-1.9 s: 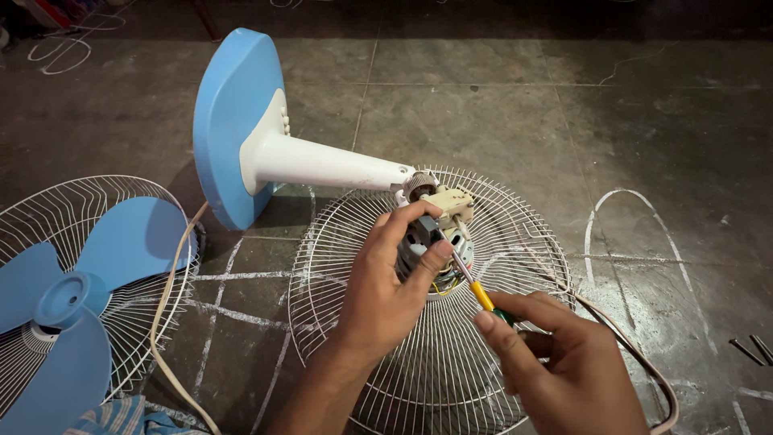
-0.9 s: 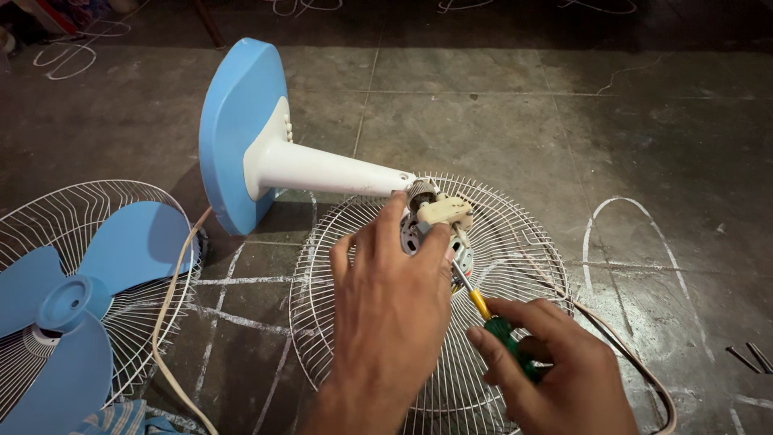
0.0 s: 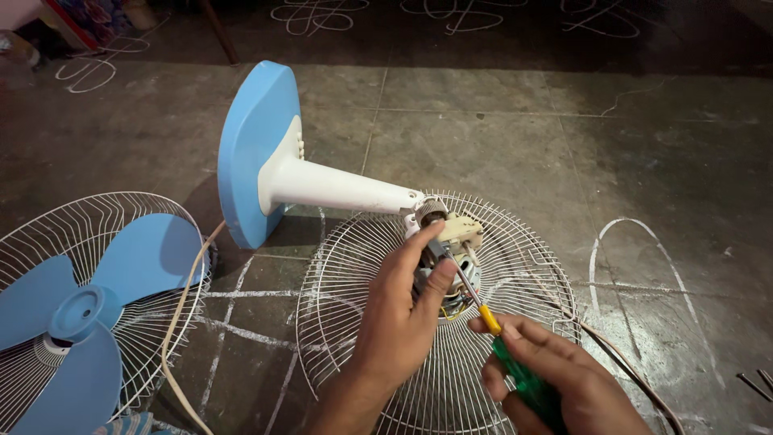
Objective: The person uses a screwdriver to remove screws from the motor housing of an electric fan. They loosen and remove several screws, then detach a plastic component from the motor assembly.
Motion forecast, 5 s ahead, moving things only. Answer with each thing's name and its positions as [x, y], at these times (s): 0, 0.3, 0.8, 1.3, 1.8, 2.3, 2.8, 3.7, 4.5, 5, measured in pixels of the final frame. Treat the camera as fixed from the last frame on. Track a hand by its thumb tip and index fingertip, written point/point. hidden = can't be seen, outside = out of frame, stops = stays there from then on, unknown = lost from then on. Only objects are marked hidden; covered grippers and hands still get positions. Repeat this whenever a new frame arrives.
green and yellow screwdriver: [500, 343] [493, 338] [501, 336] [506, 331] [491, 330] [482, 321] [478, 314] hidden hidden [479, 309]
small dark grey capacitor: [435, 250] [435, 250] [438, 254] [439, 254] [441, 266] [438, 264] [437, 266] [440, 267] stops
left hand: [453, 264]/[440, 225] [452, 262]/[444, 231] [456, 268]/[446, 234] [456, 268]/[451, 237] [458, 278]/[449, 244] [449, 279]/[432, 233] [447, 277]/[437, 243] [444, 268]/[450, 248] [446, 269]/[452, 249] [450, 274]/[431, 244]
right hand: [514, 331]/[485, 332] [503, 328]/[479, 345] [501, 365]/[488, 320] [516, 341]/[501, 337] [497, 307]/[502, 299] [497, 302]/[502, 296] [498, 300]/[503, 294] unknown

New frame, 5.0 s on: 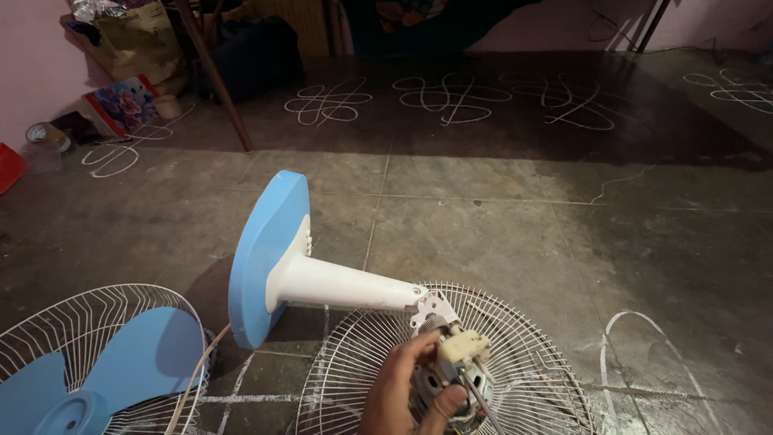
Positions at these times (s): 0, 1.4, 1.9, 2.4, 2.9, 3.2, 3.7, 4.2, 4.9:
green and yellow screwdriver: [486, 408] outside outside outside outside outside outside outside outside
left hand: [456, 384]/[433, 343] [465, 388]/[428, 335] [454, 383]/[434, 331] [458, 390]/[436, 332] [464, 396]/[438, 328] [458, 395]/[439, 326] stops
right hand: [522, 392]/[523, 388] outside outside outside outside outside outside outside outside

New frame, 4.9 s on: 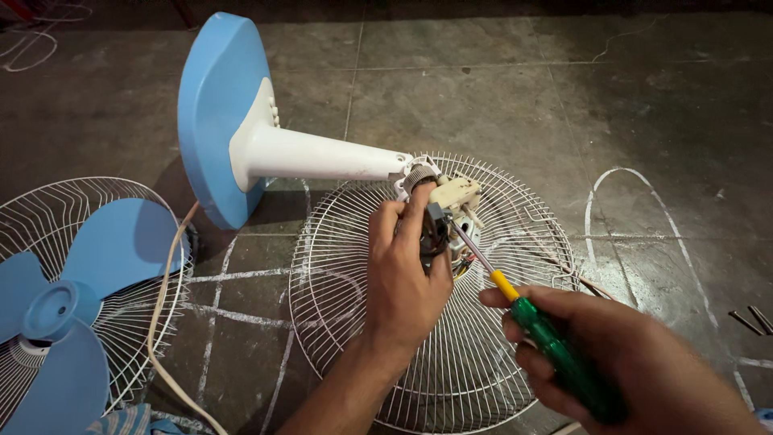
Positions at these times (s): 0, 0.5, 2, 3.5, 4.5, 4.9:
right hand: [539, 293]/[505, 310] [531, 309]/[515, 304] [533, 307]/[523, 308] [555, 296]/[510, 302] [552, 294]/[515, 291] [507, 319]/[522, 277]

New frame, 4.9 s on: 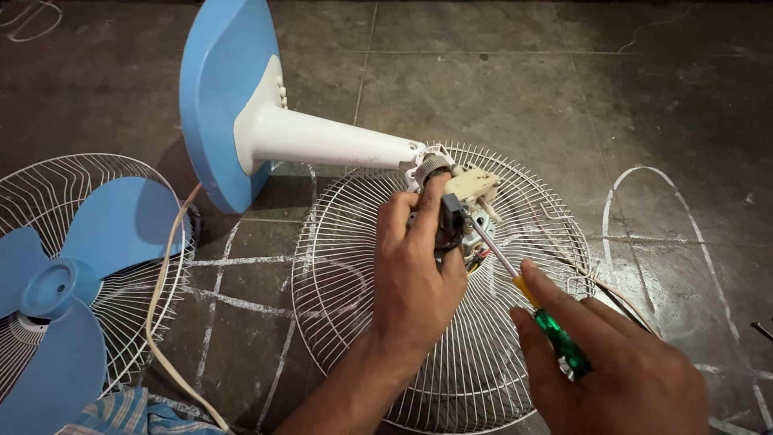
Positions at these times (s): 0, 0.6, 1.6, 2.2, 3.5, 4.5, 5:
green and yellow screwdriver: [539, 309] [548, 311] [538, 315] [532, 301] [546, 300] [582, 299] [562, 298]
left hand: [455, 245]/[437, 174] [458, 249]/[440, 176] [458, 245]/[437, 176] [454, 245]/[439, 175] [455, 243]/[440, 176] [466, 249]/[442, 172] [480, 224]/[470, 204]
right hand: [521, 325]/[539, 281] [573, 303]/[528, 308] [569, 313]/[518, 309] [522, 312]/[516, 291] [532, 321]/[544, 306] [549, 327]/[581, 340] [539, 327]/[559, 341]

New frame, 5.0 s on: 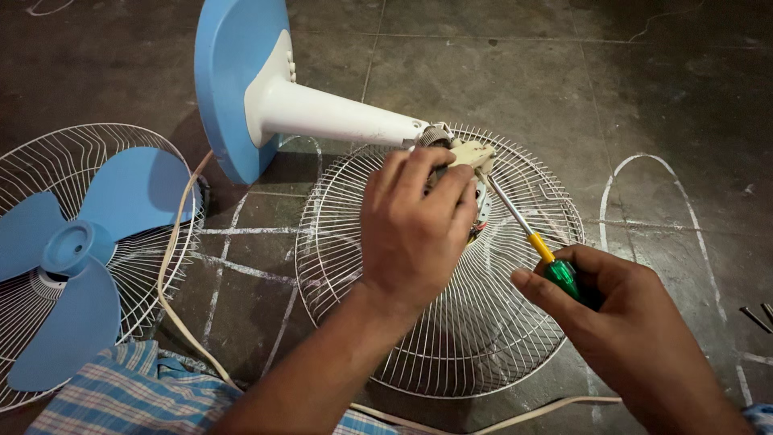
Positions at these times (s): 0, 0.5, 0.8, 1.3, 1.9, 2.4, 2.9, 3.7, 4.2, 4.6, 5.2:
green and yellow screwdriver: [553, 263] [556, 263] [571, 257] [576, 257] [610, 234] [583, 249] [582, 247] [562, 251] [555, 250] [672, 254] outside
small dark grey capacitor: [437, 178] hidden hidden hidden [476, 239] [492, 270] [483, 273] [477, 274] [475, 273] [475, 276] [475, 281]
small silver screw: hidden hidden hidden hidden [530, 246] hidden hidden hidden hidden [591, 284] [692, 272]
left hand: [477, 187]/[467, 166] [468, 188]/[460, 174] [466, 184]/[459, 181] [495, 192]/[469, 193] [525, 252]/[508, 244] [506, 281]/[509, 251] [499, 291]/[504, 259] [496, 279]/[492, 261] [495, 274]/[492, 260] [500, 305]/[504, 288] [699, 258]/[692, 259]
right hand: [529, 290]/[548, 304] [535, 288]/[553, 299] [548, 284]/[564, 297] [549, 279]/[575, 293] [548, 256]/[538, 245] [514, 274]/[520, 269] [516, 270]/[550, 280] [513, 272]/[529, 273] [513, 276]/[524, 280] [627, 285]/[616, 288] [714, 279]/[758, 292]

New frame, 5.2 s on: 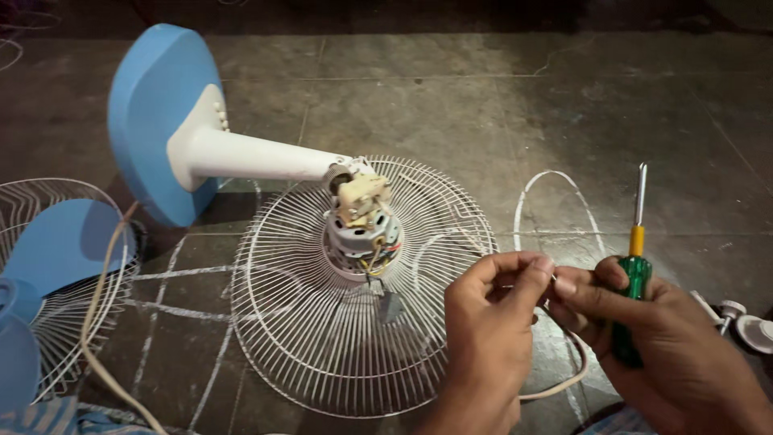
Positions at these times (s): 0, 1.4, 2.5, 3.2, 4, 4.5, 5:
green and yellow screwdriver: [635, 257] outside [616, 286] [591, 294] stops
left hand: [545, 264]/[546, 265] [631, 284]/[613, 273] [527, 227]/[516, 231] [524, 267]/[523, 271] [374, 289]/[291, 232] [380, 284]/[317, 228] [374, 261]/[320, 203]
right hand: [578, 281]/[608, 289] [750, 263]/[740, 275] [605, 300]/[617, 304] [584, 314]/[608, 305] [602, 286]/[628, 288] [580, 302]/[606, 298] [477, 276]/[496, 265]

